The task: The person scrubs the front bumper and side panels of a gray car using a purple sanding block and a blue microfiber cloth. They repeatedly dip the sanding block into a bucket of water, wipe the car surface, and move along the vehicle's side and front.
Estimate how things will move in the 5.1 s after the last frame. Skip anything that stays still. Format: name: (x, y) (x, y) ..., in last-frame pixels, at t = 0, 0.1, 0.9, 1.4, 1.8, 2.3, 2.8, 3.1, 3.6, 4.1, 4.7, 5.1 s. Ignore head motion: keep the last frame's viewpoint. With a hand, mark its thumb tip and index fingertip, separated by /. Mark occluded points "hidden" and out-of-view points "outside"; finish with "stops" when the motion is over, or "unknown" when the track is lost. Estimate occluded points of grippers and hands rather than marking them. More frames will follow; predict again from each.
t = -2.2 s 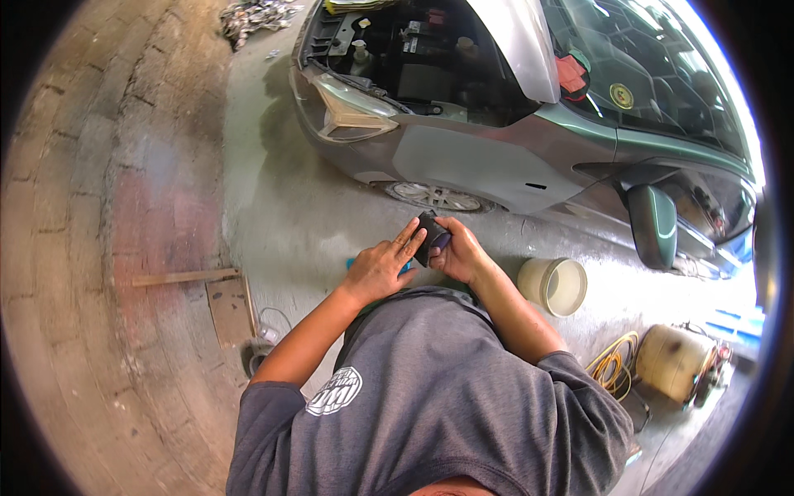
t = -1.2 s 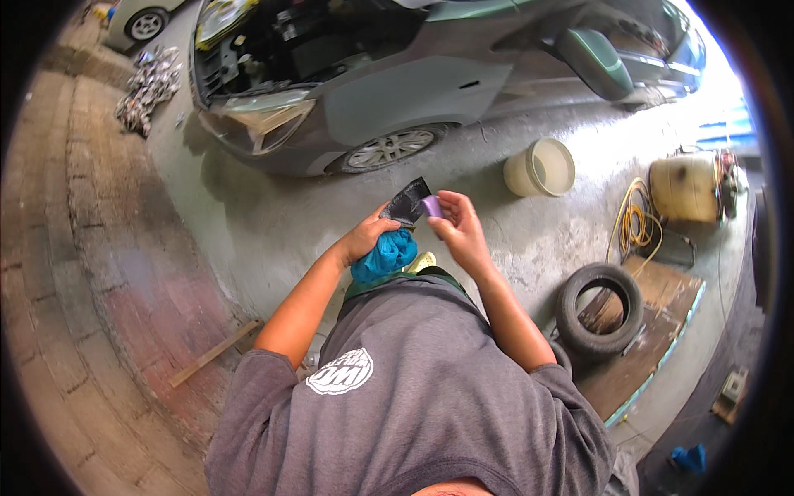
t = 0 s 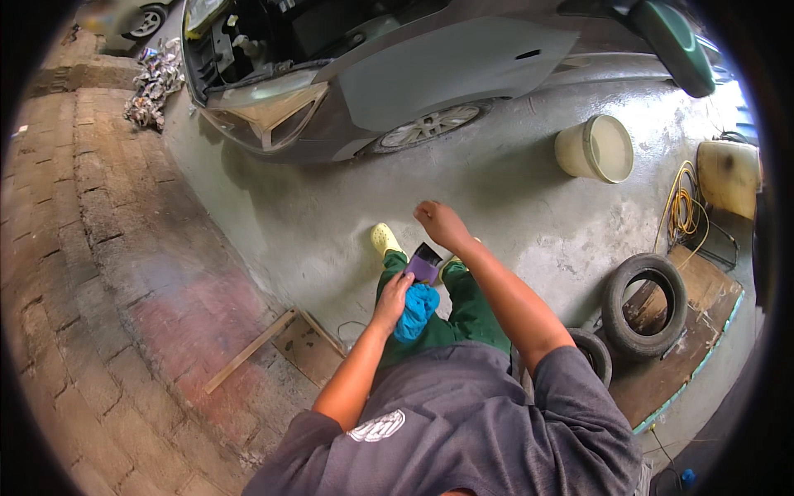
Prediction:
purple sanding block: (423, 269) (413, 274) (327, 271) (325, 265) (329, 257) hidden hidden hidden (343, 195) (374, 180) (427, 141) hidden
black sandpaper sheet: (426, 259) (417, 262) (331, 261) (328, 258) (333, 251) hidden hidden hidden (355, 193) (372, 185) (462, 133) (507, 111)
blue microfiber cloth: (416, 311) (409, 313) (327, 301) (318, 295) (304, 291) (299, 260) (264, 255) (261, 251) (311, 215) (321, 208) (366, 159) (524, 25)
left hand: (409, 274)/(418, 271) (401, 276)/(408, 274) (318, 273)/(329, 276) (320, 265)/(324, 269) (321, 263)/(312, 260) (306, 227)/(302, 234) (284, 222)/(281, 228) (288, 214)/(283, 220) (336, 185)/(336, 194) (366, 186)/(364, 196) (428, 151)/(398, 153) (535, 66)/(546, 50)
right hand: (417, 212)/(420, 214) (396, 194)/(403, 197) (375, 155)/(385, 165) (335, 171)/(345, 164) (360, 160)/(338, 169) (354, 162)/(332, 162) (358, 155)/(334, 149) (366, 142)/(346, 152) (359, 198)/(360, 191) (371, 195)/(388, 181) (419, 160)/(446, 145) (509, 112)/(521, 117)

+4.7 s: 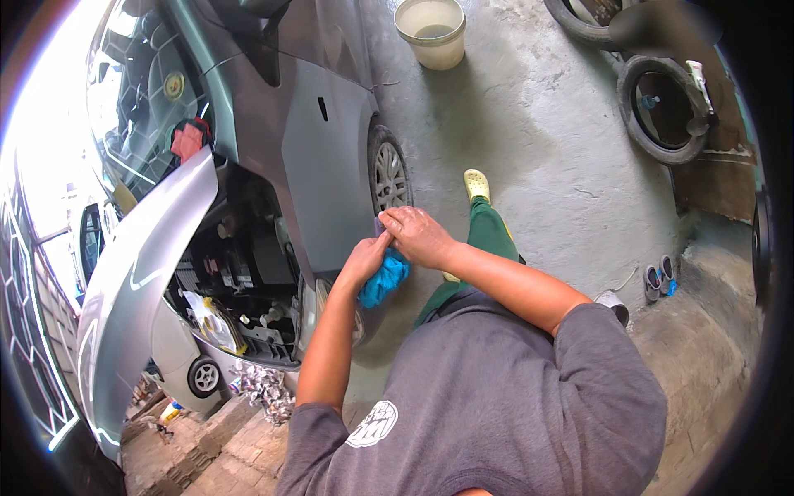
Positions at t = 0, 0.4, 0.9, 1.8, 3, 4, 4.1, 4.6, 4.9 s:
purple sanding block: (381, 227) hidden hidden (351, 99) (341, 130) (363, 91) (361, 92) (326, 100) (334, 102)
black sandpaper sheet: (385, 190) (373, 140) (348, 102) (351, 99) (340, 132) (363, 90) (360, 91) (326, 101) (367, 94)
blue microfiber cloth: (383, 278) (287, 128) (244, 116) (243, 108) (237, 119) stops
left hand: (389, 229)/(389, 248) (326, 121)/(312, 106) (236, 138)/(259, 112) (242, 121)/(253, 97) (230, 121)/(240, 110) (224, 128)/(236, 115) (225, 128)/(236, 115) (226, 131)/(237, 117) (230, 126)/(237, 113)
right hand: (394, 240)/(385, 216) (374, 140)/(381, 126) (348, 103)/(352, 97) (351, 102)/(353, 94) (345, 132)/(348, 121) (347, 97)/(351, 92) (349, 98)/(352, 94) (333, 103)/(335, 96) (363, 97)/(366, 95)

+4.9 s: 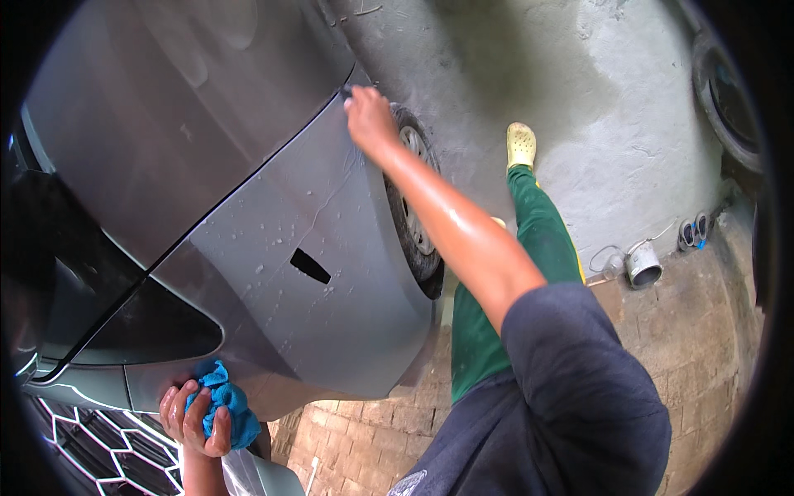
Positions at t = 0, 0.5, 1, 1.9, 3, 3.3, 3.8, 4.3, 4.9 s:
purple sanding block: (301, 166) (320, 139) (336, 230) (356, 236) (384, 300) hidden hidden hidden hidden
black sandpaper sheet: (347, 93) (317, 138) (340, 229) (356, 237) (384, 302) (357, 177) (346, 176) (367, 198) (356, 193)
blue microfiber cloth: (226, 407) (231, 414) (228, 412) (221, 383) (212, 384) (214, 379) (204, 376) stops
left hand: (227, 415)/(217, 404) (230, 421)/(215, 406) (225, 410)/(226, 415) (235, 389)/(214, 380) (221, 385)/(198, 378) (219, 383)/(200, 375) (211, 382)/(189, 370) (209, 380)/(186, 366) unknown
right hand: (345, 105)/(346, 92) (329, 136)/(328, 117) (339, 227)/(333, 200) (355, 250)/(354, 225) (382, 299)/(380, 282) (357, 198)/(354, 173) (351, 198)/(346, 172) (365, 217)/(361, 193) (363, 218)/(359, 196)

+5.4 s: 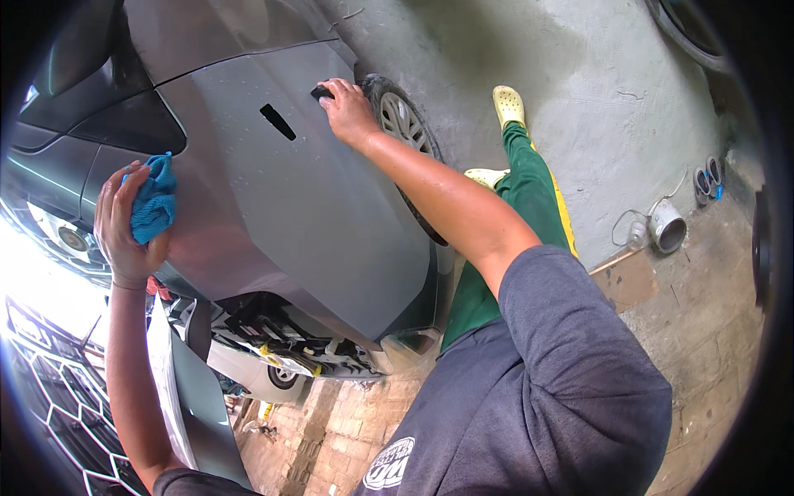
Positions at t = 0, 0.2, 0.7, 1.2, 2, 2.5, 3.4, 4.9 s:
purple sanding block: hidden (363, 209) (335, 156) (322, 93) hidden hidden hidden (331, 66)
black sandpaper sheet: (320, 93) (364, 212) (335, 159) (322, 97) (330, 60) (323, 51) (274, 64) (331, 67)
blue microfiber cloth: (151, 200) (152, 215) (155, 230) (145, 271) (142, 342) (143, 289) (147, 318) (131, 315)
left hand: (156, 213)/(141, 171) (156, 224)/(140, 182) (161, 235)/(143, 204) (151, 290)/(124, 252) (114, 335)/(112, 316) (141, 301)/(129, 278) (124, 318)/(121, 297) (108, 312)/(104, 290)
right hand: (323, 117)/(320, 98) (364, 219)/(357, 195) (342, 165)/(335, 142) (333, 105)/(327, 90) (334, 70)/(334, 60) (314, 65)/(318, 58) (272, 79)/(273, 65) (334, 83)/(332, 69)

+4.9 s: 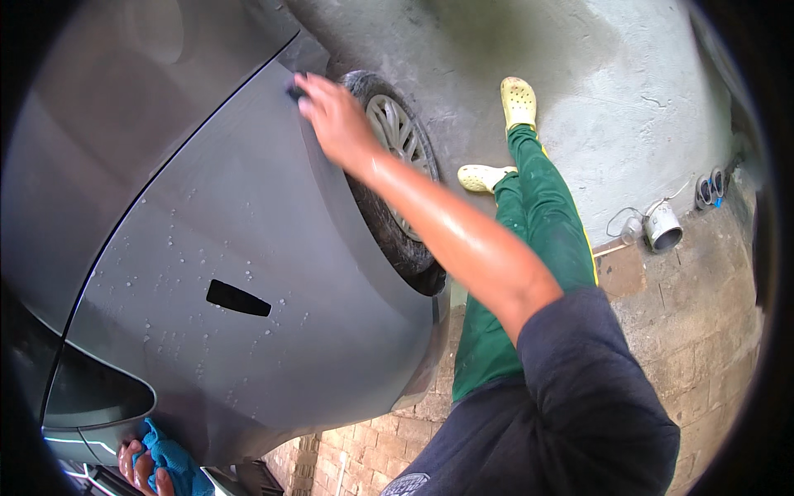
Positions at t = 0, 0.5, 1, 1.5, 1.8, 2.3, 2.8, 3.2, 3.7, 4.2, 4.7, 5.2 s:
purple sanding block: (295, 89) (296, 105) (301, 112) (313, 125) (319, 126) (322, 106) (310, 77) (305, 141) (296, 117) (296, 89) (300, 82) (312, 132)
black sandpaper sheet: (295, 92) (296, 109) (303, 117) (313, 128) (321, 131) (323, 109) (312, 80) (306, 145) (297, 122) (297, 93) (303, 84) (299, 74)
left hand: (155, 472)/(138, 455) (181, 462)/(153, 462) (177, 462)/(153, 464) (172, 467)/(156, 470) (157, 475)/(142, 463) (173, 449)/(160, 470) (172, 449)/(158, 480) (173, 451)/(162, 482) (175, 451)/(161, 479) (177, 455)/(164, 476) (171, 451)/(158, 476) (179, 460)/(158, 474)
right hand: (302, 120)/(298, 92) (306, 135)/(299, 107) (316, 150)/(308, 118) (329, 160)/(320, 131) (334, 149)/(325, 121) (336, 131)/(328, 104) (318, 110)/(313, 86) (320, 163)/(308, 132) (312, 142)/(300, 111) (303, 117)/(296, 90) (308, 110)/(302, 86) (307, 108)/(302, 82)

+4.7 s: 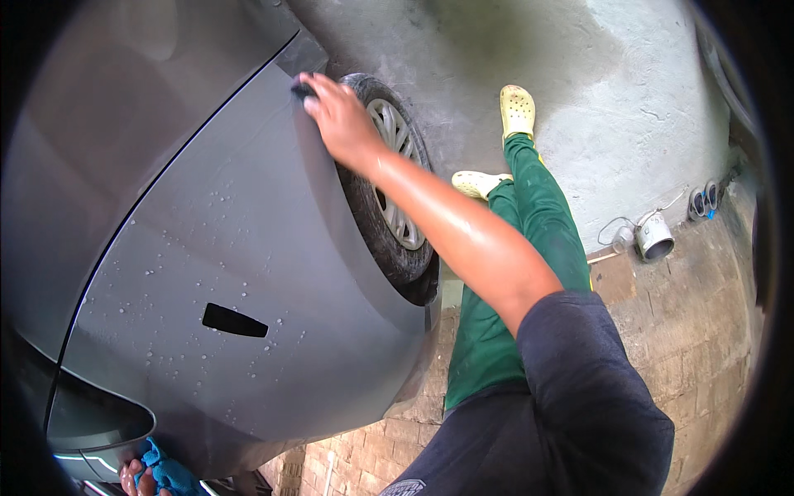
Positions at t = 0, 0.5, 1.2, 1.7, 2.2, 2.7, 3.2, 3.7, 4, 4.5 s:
purple sanding block: (300, 88) (311, 142) (330, 222) (511, 306) (663, 377) (720, 403) hidden hidden hidden hidden
black sandpaper sheet: (303, 91) (299, 80) (333, 228) (563, 421) (694, 444) hidden hidden hidden hidden hidden
blue microfiber cloth: (167, 471) (169, 473) (172, 464) (176, 432) (644, 432) (694, 427) hidden hidden hidden hidden
left hand: (171, 463)/(161, 490) (179, 471)/(160, 487) (172, 466)/(150, 466) (187, 427)/(150, 426) (666, 446)/(674, 412) (699, 430)/(708, 422) unknown
right hand: (307, 118)/(302, 92) (306, 115)/(302, 88) (344, 242)/(335, 209) (590, 421)/(579, 408) unknown

